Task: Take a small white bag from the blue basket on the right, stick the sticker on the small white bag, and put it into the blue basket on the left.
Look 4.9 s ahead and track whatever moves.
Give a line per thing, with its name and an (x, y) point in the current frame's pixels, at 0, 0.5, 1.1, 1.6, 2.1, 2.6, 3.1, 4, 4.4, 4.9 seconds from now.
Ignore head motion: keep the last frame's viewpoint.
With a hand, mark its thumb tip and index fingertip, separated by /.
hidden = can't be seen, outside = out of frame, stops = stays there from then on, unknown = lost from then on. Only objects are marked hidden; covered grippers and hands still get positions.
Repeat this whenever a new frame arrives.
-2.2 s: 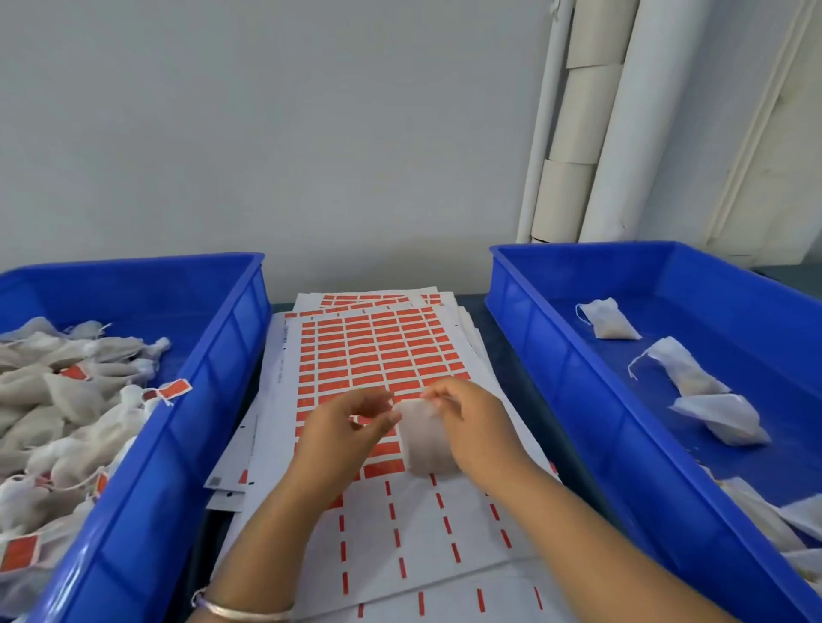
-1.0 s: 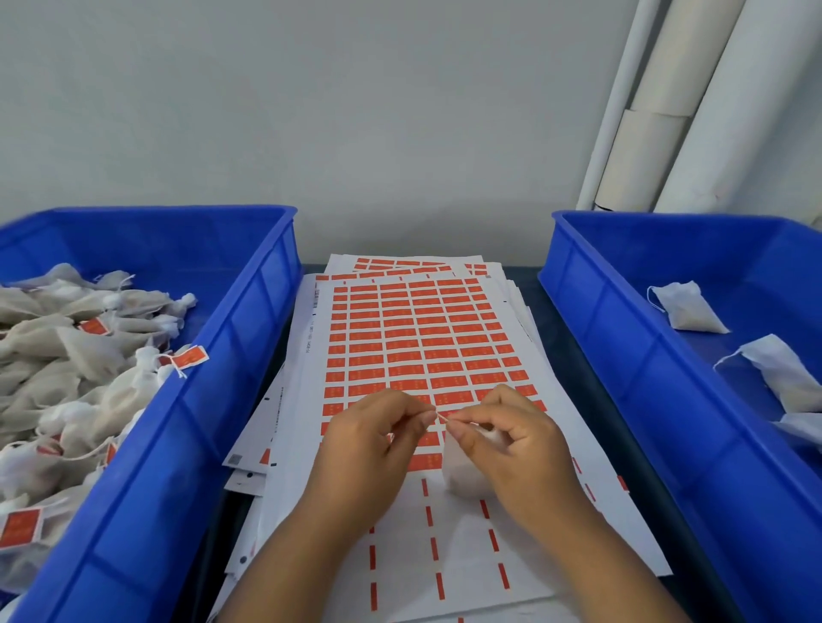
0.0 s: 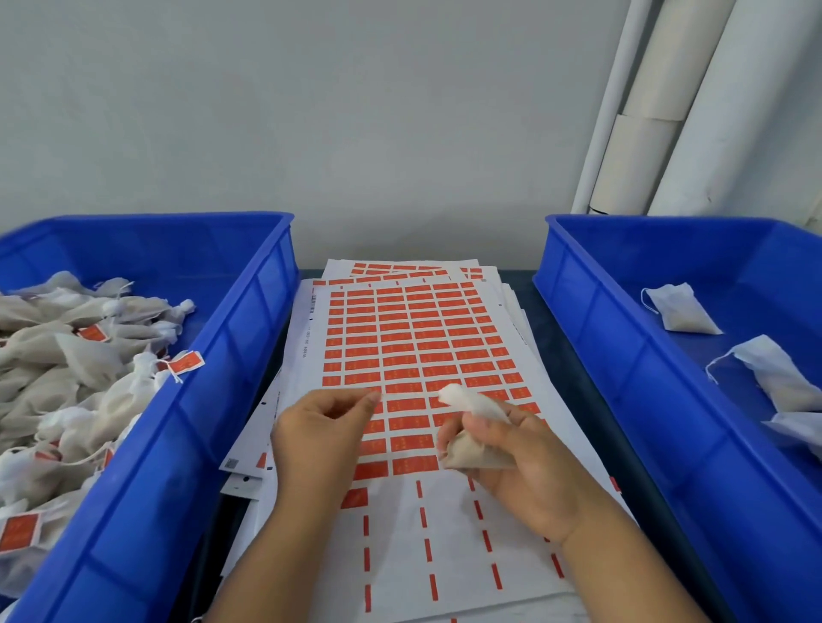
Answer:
small white drawstring bag: (475, 430) (468, 434) (451, 448) (456, 444) (463, 430) (451, 441) (438, 450) (440, 449) (447, 439) (447, 458)
left hand: (374, 385)/(366, 392) (444, 424)/(453, 431) (428, 410)/(438, 417) (426, 410)/(434, 420) (438, 407)/(424, 406) (433, 415)/(440, 414) (428, 422)/(432, 425) (427, 438)/(442, 433) (435, 421)/(449, 417) (406, 409)/(417, 406)
right hand: (453, 413)/(440, 394) (437, 427)/(435, 435) (420, 444)/(429, 442) (425, 431)/(433, 423) (442, 407)/(441, 405) (439, 414)/(429, 405) (419, 436)/(415, 431) (420, 432)/(422, 425) (434, 422)/(434, 415) (419, 428)/(427, 420)

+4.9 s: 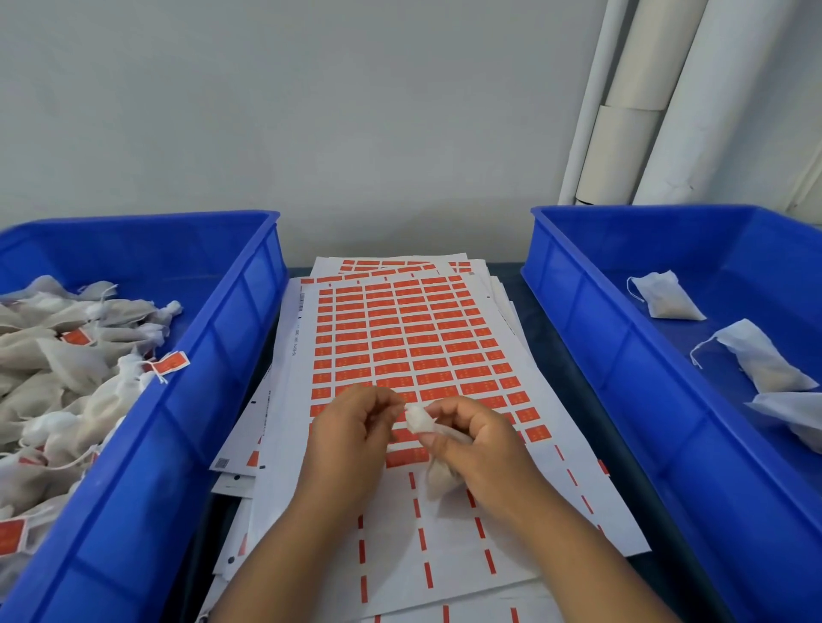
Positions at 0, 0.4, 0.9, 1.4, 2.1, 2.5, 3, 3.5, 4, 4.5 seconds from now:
small white drawstring bag: (437, 450) (440, 474) (436, 493) (423, 512) stops
left hand: (396, 402)/(405, 400) (386, 393)/(388, 384) (376, 401)/(377, 382) (384, 492)/(331, 426) (383, 507)/(358, 448) (377, 493)/(365, 454) (378, 495)/(372, 457) (373, 498)/(375, 469) (369, 489)/(366, 463) (364, 497)/(362, 472)
right hand: (408, 421)/(416, 412) (401, 437)/(398, 416) (420, 437)/(399, 429) (402, 449)/(388, 455) (413, 459)/(394, 450) (407, 456)/(393, 457) (407, 453)/(393, 460) (406, 452)/(392, 455) (403, 455)/(388, 455) (403, 453)/(392, 461)

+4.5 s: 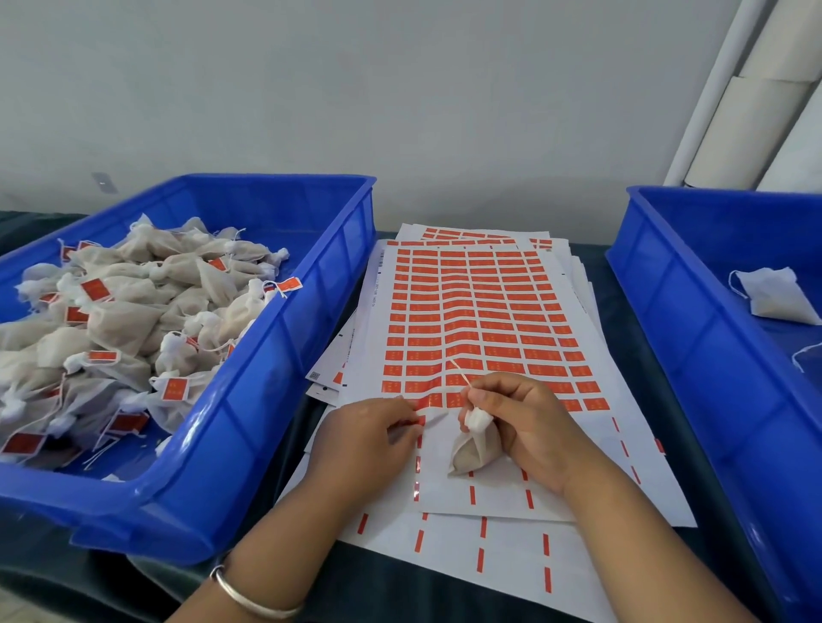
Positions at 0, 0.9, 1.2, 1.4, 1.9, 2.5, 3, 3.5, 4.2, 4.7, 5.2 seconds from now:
small white drawstring bag: (477, 443) (473, 444) (476, 446) (475, 446) (476, 446) (476, 447) (475, 441) (477, 439) (486, 437) (490, 438) (493, 433)
red sticker with white border: (421, 419) (421, 408) (421, 414) (422, 415) (413, 418) (414, 419) (365, 398) (451, 346) (505, 359) (516, 365) (521, 361)
left hand: (424, 423)/(424, 405) (417, 400)/(415, 405) (417, 400)/(414, 402) (423, 413)/(422, 406) (411, 398)/(410, 399) (418, 409)/(418, 401) (350, 375)/(360, 383) (426, 325)/(438, 327) (483, 347)/(500, 352) (496, 356)/(515, 361) (498, 352)/(525, 343)
right hand: (464, 389)/(454, 390) (460, 388)/(450, 391) (462, 388)/(452, 391) (462, 388)/(452, 390) (462, 388)/(452, 387) (463, 388)/(453, 392) (476, 379)/(458, 377) (496, 358)/(484, 359) (516, 346)/(517, 347) (525, 342)/(523, 342) (531, 340)/(530, 341)

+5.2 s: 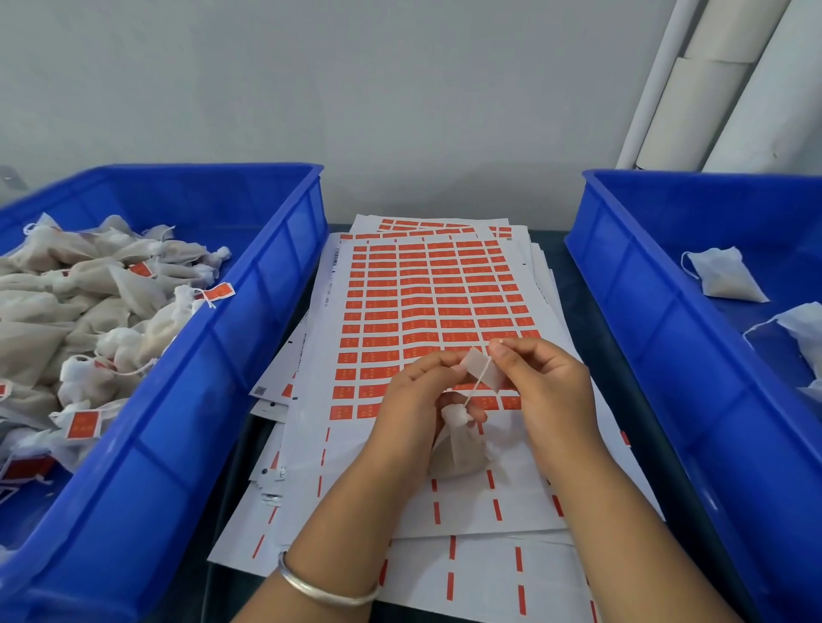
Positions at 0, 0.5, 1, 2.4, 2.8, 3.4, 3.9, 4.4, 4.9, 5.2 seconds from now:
small white drawstring bag: (813, 392) (813, 392) (813, 392) (813, 392) (813, 392) (813, 392) (813, 392) (811, 407) (726, 268) (517, 333)
left hand: (460, 354)/(488, 344) (464, 356)/(487, 368) (464, 347)/(481, 343) (70, 281)/(75, 297) (128, 223)/(129, 243) (507, 433)/(489, 393) (533, 437)/(510, 386) (533, 437)/(509, 389) (519, 417)/(505, 384) (459, 330)/(482, 352)
right hand: (494, 338)/(492, 340) (493, 339)/(490, 342) (475, 355)/(482, 329) (471, 366)/(450, 378) (454, 381)/(443, 385) (665, 271)/(651, 254) outside outside (815, 179)/outside (566, 279)/(568, 284)

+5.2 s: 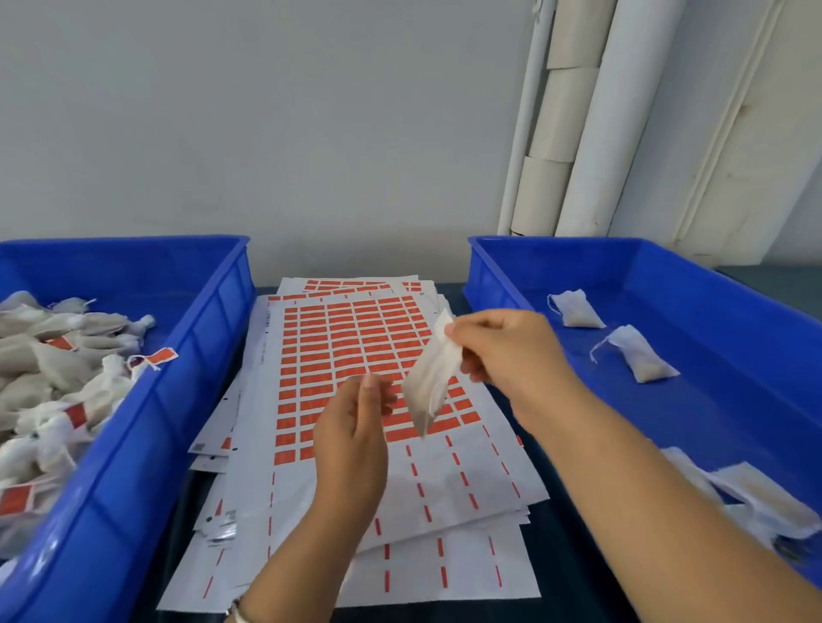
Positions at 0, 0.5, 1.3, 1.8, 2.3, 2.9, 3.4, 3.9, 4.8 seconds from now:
small white drawstring bag: (432, 370) (405, 395) (402, 400) (408, 411) (389, 419) (424, 389) (387, 419) (389, 416) (395, 417)
left hand: (375, 365)/(394, 381) (390, 398)/(394, 385) (367, 396)/(367, 386) (349, 392)/(342, 384) (307, 379)/(313, 378) (388, 427)/(393, 418) (390, 412)/(395, 409) (379, 401)/(385, 403) (378, 405)/(384, 411)
right hand: (446, 322)/(446, 326) (422, 357)/(422, 360) (393, 411)/(408, 397) (386, 415)/(393, 421) (374, 433)/(381, 435) (409, 388)/(408, 384) (373, 429)/(371, 432) (374, 429)/(382, 412) (374, 423)/(377, 406)

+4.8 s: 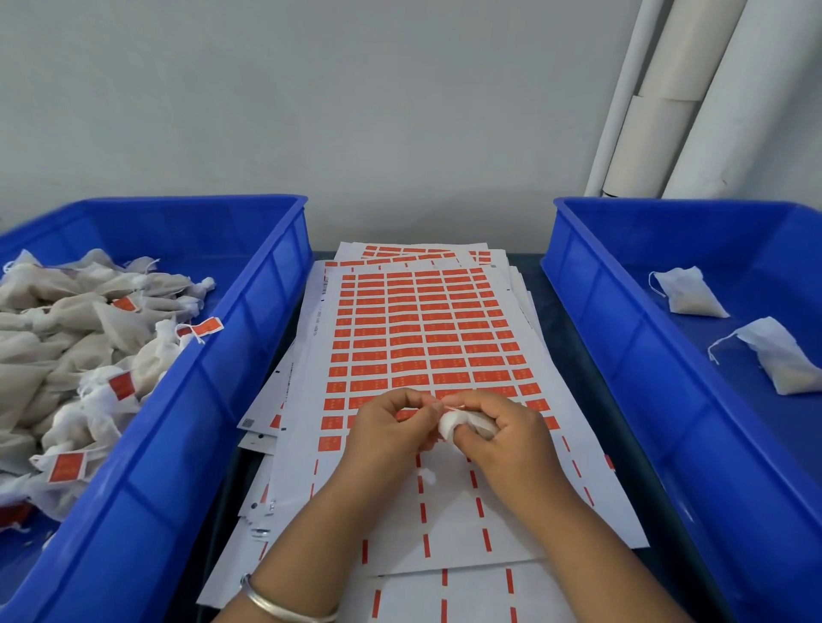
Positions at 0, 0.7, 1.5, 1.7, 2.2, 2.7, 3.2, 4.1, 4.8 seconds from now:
small white drawstring bag: (466, 425) (470, 417) (477, 433) (478, 438) (476, 473) (523, 454) (605, 452) (621, 503) (612, 505)
left hand: (441, 397)/(448, 405) (463, 405)/(436, 352) (464, 417)/(464, 421) (452, 410)/(450, 419) (416, 383)/(414, 380) (467, 392)/(462, 378) (555, 452)/(504, 377) (545, 438)/(524, 396) (528, 428)/(525, 406)
right hand: (436, 420)/(440, 401) (448, 404)/(452, 399) (457, 409)/(448, 403) (455, 407)/(446, 397) (436, 454)/(423, 421) (521, 393)/(495, 391) (598, 363)/(592, 372) (537, 430)/(531, 428) (527, 415)/(519, 417)

